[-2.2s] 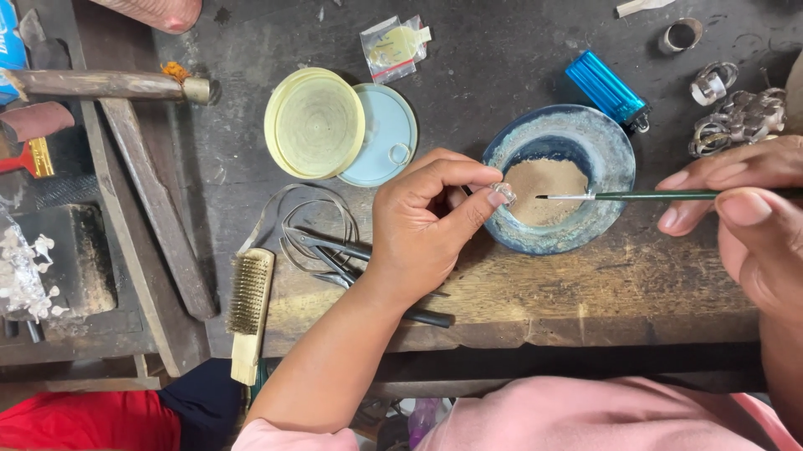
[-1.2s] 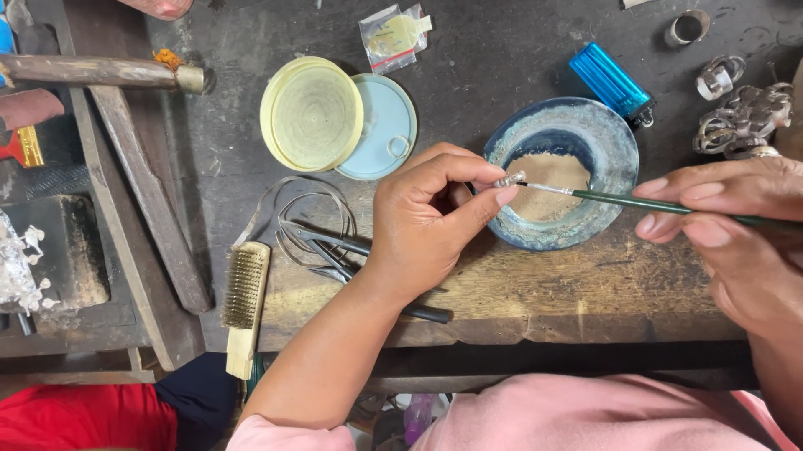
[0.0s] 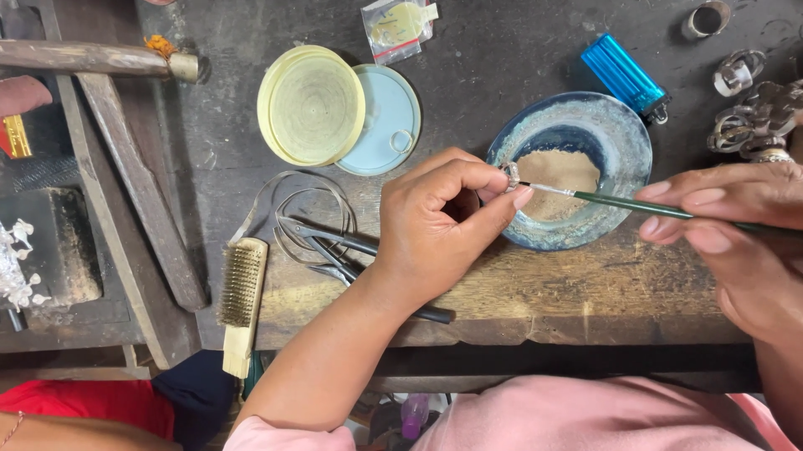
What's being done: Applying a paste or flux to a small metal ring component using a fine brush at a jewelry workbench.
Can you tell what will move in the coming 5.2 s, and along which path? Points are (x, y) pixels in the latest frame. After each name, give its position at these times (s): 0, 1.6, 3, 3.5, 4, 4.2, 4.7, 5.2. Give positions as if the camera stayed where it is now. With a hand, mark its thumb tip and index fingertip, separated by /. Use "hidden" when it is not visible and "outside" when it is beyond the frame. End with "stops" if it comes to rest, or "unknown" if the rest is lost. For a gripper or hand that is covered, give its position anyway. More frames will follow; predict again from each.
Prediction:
fine green-handled paintbrush: (665, 210) (695, 195) outside (780, 277) (618, 238) (593, 230) (664, 242) outside
small silver ring: (511, 175) (524, 174) (514, 167) (525, 169) (535, 185) (536, 192) (603, 204) outside
left hand: (523, 190)/(509, 193) (520, 186)/(519, 177) (506, 199)/(506, 175) (516, 208)/(512, 192) (528, 223)/(523, 205) (528, 222)/(527, 210) (527, 222)/(528, 168) (520, 202)/(519, 165)
right hand: (711, 228)/(697, 201) (756, 209)/(728, 186) (761, 266)/(728, 269) (690, 269)/(702, 263) (633, 246)/(596, 229) (594, 226)/(561, 206) (705, 227)/(678, 208) outside

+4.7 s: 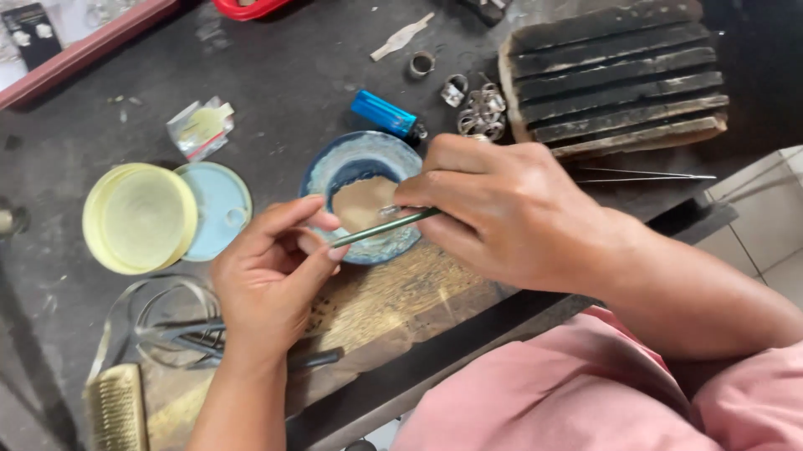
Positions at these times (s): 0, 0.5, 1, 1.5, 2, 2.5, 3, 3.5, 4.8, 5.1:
fine green-handled paintbrush: (408, 219) (628, 136) (620, 87) (603, 115) (606, 119) (649, 109) (531, 209) (482, 203) (430, 206) (432, 229)
small silver ring: (390, 209) (580, 144) (575, 100) (564, 121) stops
small silver ring: (486, 159) (486, 159) (486, 159) (486, 159) (486, 159) (486, 159) (486, 159) (481, 162) (360, 227) (361, 230)
left hand: (341, 243)/(318, 202) (329, 230)/(317, 202) (328, 234)/(316, 207) (330, 230)/(321, 208) (331, 229)/(324, 207) (329, 227)/(324, 206) (319, 222)/(328, 240) (314, 222)/(328, 253) (340, 242)/(326, 228) (342, 240)/(327, 226)
right hand: (427, 199)/(403, 193) (615, 132)/(607, 122) (601, 93)/(592, 80) (597, 105)/(585, 101) (595, 108)/(584, 99) (630, 98)/(620, 90) (541, 181)/(522, 172) (519, 180)/(493, 182) (370, 233)/(354, 211) (361, 232)/(357, 222)

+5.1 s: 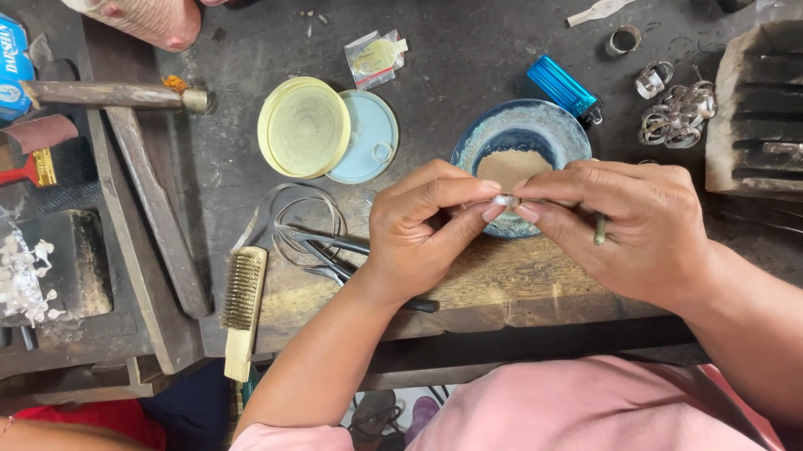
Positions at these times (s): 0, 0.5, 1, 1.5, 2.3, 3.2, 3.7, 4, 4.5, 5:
fine green-handled paintbrush: (601, 225) (593, 228) (578, 231) (571, 245) (618, 148) (649, 189) (662, 206) (636, 139) (617, 116) (617, 117)
small silver ring: (506, 202) (503, 198) (497, 205) (503, 200) (496, 179) (488, 174) (488, 179) stops
left hand: (497, 207)/(494, 190) (491, 203)/(491, 192) (489, 198)/(493, 200) (493, 198)/(496, 201) (489, 186)/(490, 176) (475, 177)/(475, 164) (474, 179)/(480, 166) (473, 178)/(476, 162) stops
right hand: (519, 205)/(520, 194) (520, 210)/(519, 180) (509, 212)/(512, 200) (513, 207)/(512, 197) (574, 155)/(556, 145) unknown

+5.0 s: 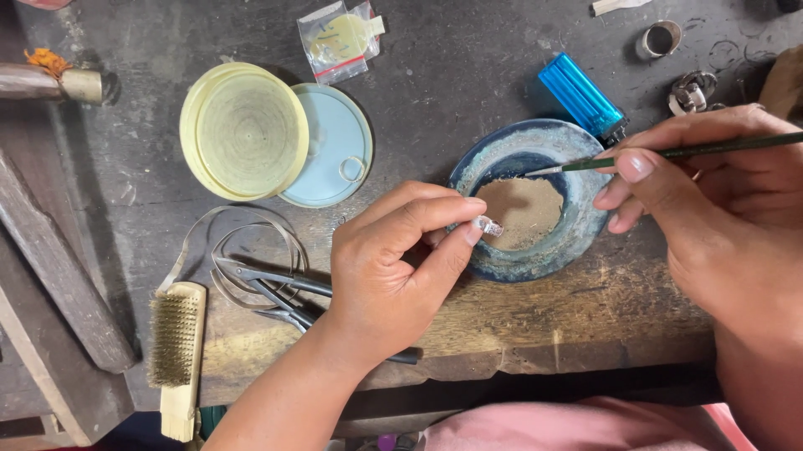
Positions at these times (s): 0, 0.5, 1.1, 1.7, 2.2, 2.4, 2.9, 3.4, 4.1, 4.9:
fine green-handled paintbrush: (665, 154) (670, 154) (679, 234) (662, 272) (656, 267) (654, 268) (652, 274) (652, 277) (654, 284) (719, 230)
left hand: (475, 225)/(482, 211) (477, 223)/(484, 209) (494, 242)/(488, 243) (497, 243)/(495, 241) (497, 245)/(495, 243) (499, 241)/(497, 243) (498, 244)/(495, 244) (498, 244)/(495, 245) (497, 243)/(495, 241) (493, 240)/(491, 236)
right hand: (625, 146)/(626, 154) (622, 151)/(632, 151) (675, 234)/(646, 248) (640, 277)/(641, 251) (639, 273)/(640, 248) (632, 273)/(630, 247) (628, 277)/(626, 251) (631, 280)/(626, 257) (622, 280)/(621, 266) (681, 221)/(666, 220)

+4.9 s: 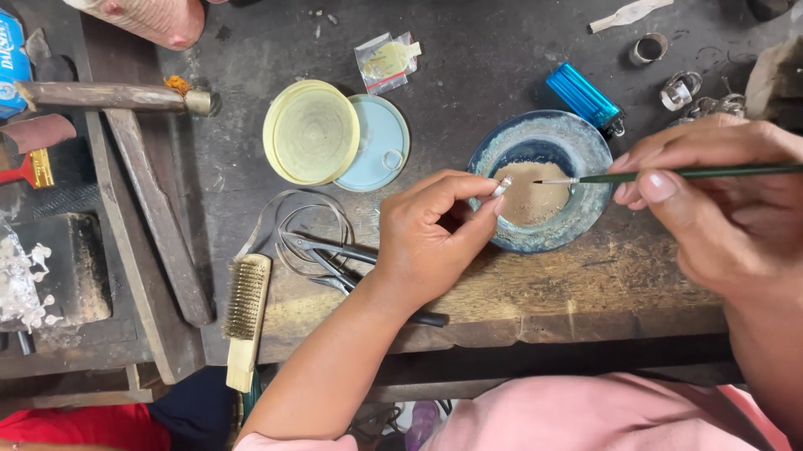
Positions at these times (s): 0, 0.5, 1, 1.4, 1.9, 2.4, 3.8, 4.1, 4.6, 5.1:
fine green-handled paintbrush: (671, 174) (670, 165) (671, 161) (672, 158) (673, 155) (668, 123) (681, 128) (700, 121) (678, 124) (652, 122)
right hand: (641, 169)/(634, 173) (617, 167)/(626, 169) unknown

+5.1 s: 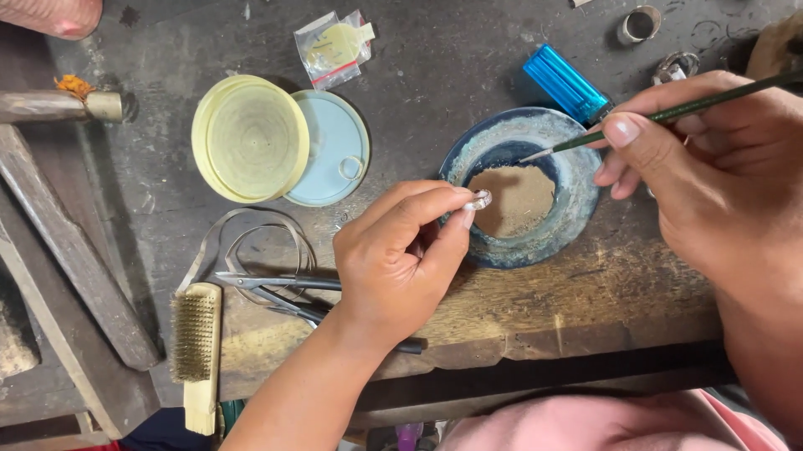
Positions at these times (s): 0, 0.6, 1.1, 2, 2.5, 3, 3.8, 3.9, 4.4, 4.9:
fine green-handled paintbrush: (655, 118) (652, 121) (663, 121) (644, 238) (640, 240) (645, 223) (639, 168) (630, 147) (613, 136) (625, 157)
small silver ring: (479, 200) (479, 200) (478, 202) (468, 218) (469, 218) (470, 220) (471, 213) (468, 218) (470, 215) (469, 212)
right hand: (611, 116)/(609, 125) (604, 119)/(600, 124) (601, 123)/(604, 128) (595, 237)/(600, 216) (590, 238)/(597, 218) (602, 225)/(601, 211) (634, 161)/(632, 162) (605, 146)/(598, 142) (585, 135)/(584, 128) (627, 150)/(606, 151)

